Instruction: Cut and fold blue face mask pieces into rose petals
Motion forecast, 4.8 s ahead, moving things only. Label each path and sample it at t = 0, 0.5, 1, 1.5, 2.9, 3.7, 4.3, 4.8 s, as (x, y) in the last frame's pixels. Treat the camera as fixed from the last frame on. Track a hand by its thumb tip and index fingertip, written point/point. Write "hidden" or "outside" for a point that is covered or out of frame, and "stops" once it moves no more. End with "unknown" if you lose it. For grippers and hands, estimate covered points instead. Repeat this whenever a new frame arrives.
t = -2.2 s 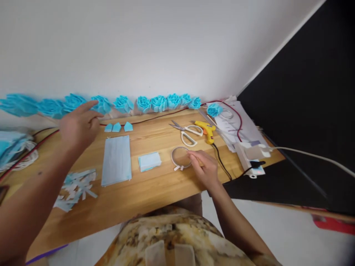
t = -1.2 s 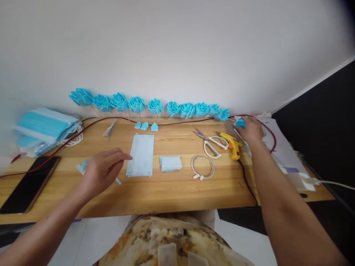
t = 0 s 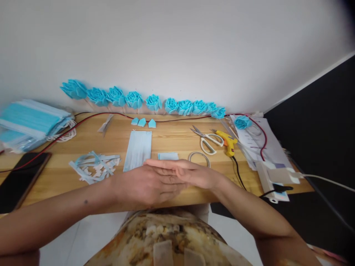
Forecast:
left hand: (172, 197)/(183, 193) (146, 177)/(158, 170) (131, 193)/(143, 183) (133, 193)/(144, 186) (143, 172)/(145, 170) (118, 169)/(122, 161) (108, 166)/(110, 161) (91, 175)/(97, 165)
right hand: (174, 174)/(145, 163) (208, 122)/(203, 114) (213, 118)/(222, 110) (213, 116)/(222, 108) (152, 139)/(147, 141) (155, 137)/(148, 134) (175, 156)/(164, 151) unknown

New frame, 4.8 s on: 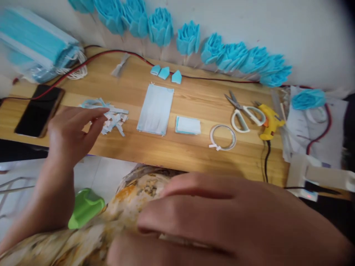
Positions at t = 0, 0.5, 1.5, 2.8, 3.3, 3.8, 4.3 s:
stack of small cut mask pieces: (187, 126) (187, 126) (191, 119) (191, 109) (191, 110) (192, 110) (195, 103)
left hand: (102, 120)/(108, 112) (155, 135)/(164, 132) (190, 116)/(189, 99) (189, 103)/(188, 101) (190, 104)/(189, 104) (191, 103)/(190, 104) (187, 101)/(186, 102)

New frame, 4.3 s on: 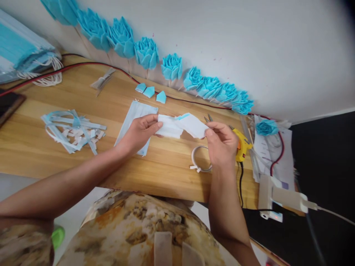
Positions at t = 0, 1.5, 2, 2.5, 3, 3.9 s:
stack of small cut mask pieces: (176, 126) (173, 134) (165, 119) (175, 130) (171, 128) (166, 134)
left hand: (169, 124)/(168, 124) (171, 126)/(165, 135) (161, 113)/(162, 120) (170, 127)/(169, 133) (167, 116)/(170, 128) (166, 123)/(163, 132)
right hand: (205, 130)/(205, 127) (186, 132)/(183, 128) (213, 124)/(210, 120) (176, 137)/(173, 141) (176, 141)/(175, 143) (179, 141)/(176, 143)

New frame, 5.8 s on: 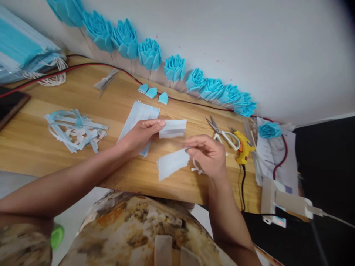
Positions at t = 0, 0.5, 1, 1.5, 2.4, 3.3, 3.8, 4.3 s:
stack of small cut mask pieces: (172, 129) (175, 138) (176, 137) (175, 135) (174, 131) (176, 137) (179, 137) (176, 135)
left hand: (170, 122)/(174, 127) (176, 130)/(177, 136) (175, 134)/(176, 135) (172, 131)/(173, 133) (171, 123)/(169, 130) (174, 136)/(175, 136) (174, 137)/(173, 140) (174, 131)/(170, 134)
right hand: (183, 149)/(184, 142) (188, 135)/(186, 129) (189, 134)/(187, 127) (197, 130)/(190, 126) (196, 134)/(194, 135) (189, 132)/(188, 128) (194, 131)/(189, 129) (192, 135)/(185, 133)

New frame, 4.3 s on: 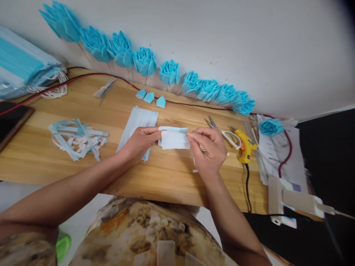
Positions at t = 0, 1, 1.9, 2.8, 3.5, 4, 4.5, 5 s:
stack of small cut mask pieces: (174, 137) (172, 139) (176, 138) (176, 141) (172, 145) (175, 141) (173, 138) (175, 135)
left hand: (172, 134)/(169, 137) (170, 133)/(170, 135) (170, 134)/(166, 139) (168, 127)/(173, 136) (171, 140)/(166, 145) (175, 148)/(169, 148) (164, 126)/(165, 125) (168, 144)/(172, 145)
right hand: (190, 137)/(183, 135) (186, 135)/(184, 133) (193, 132)/(191, 134) (189, 136)/(188, 137) (179, 141)/(176, 137) (183, 137)/(182, 141) (177, 132)/(177, 136) (177, 128)/(175, 129)

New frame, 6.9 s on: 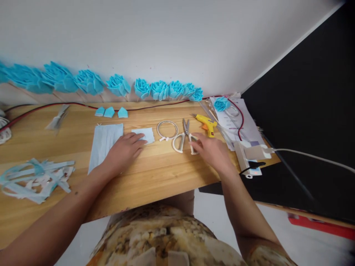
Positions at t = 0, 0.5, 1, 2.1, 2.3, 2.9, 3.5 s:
left hand: (140, 147)/(144, 143) (140, 147)/(145, 143) (140, 147)/(145, 143) (140, 148)/(147, 140) (140, 147)/(146, 141) (115, 128)/(126, 122) (122, 136)/(132, 132)
right hand: (192, 141)/(193, 135) (204, 136)/(209, 124) (204, 134)/(208, 128) unknown

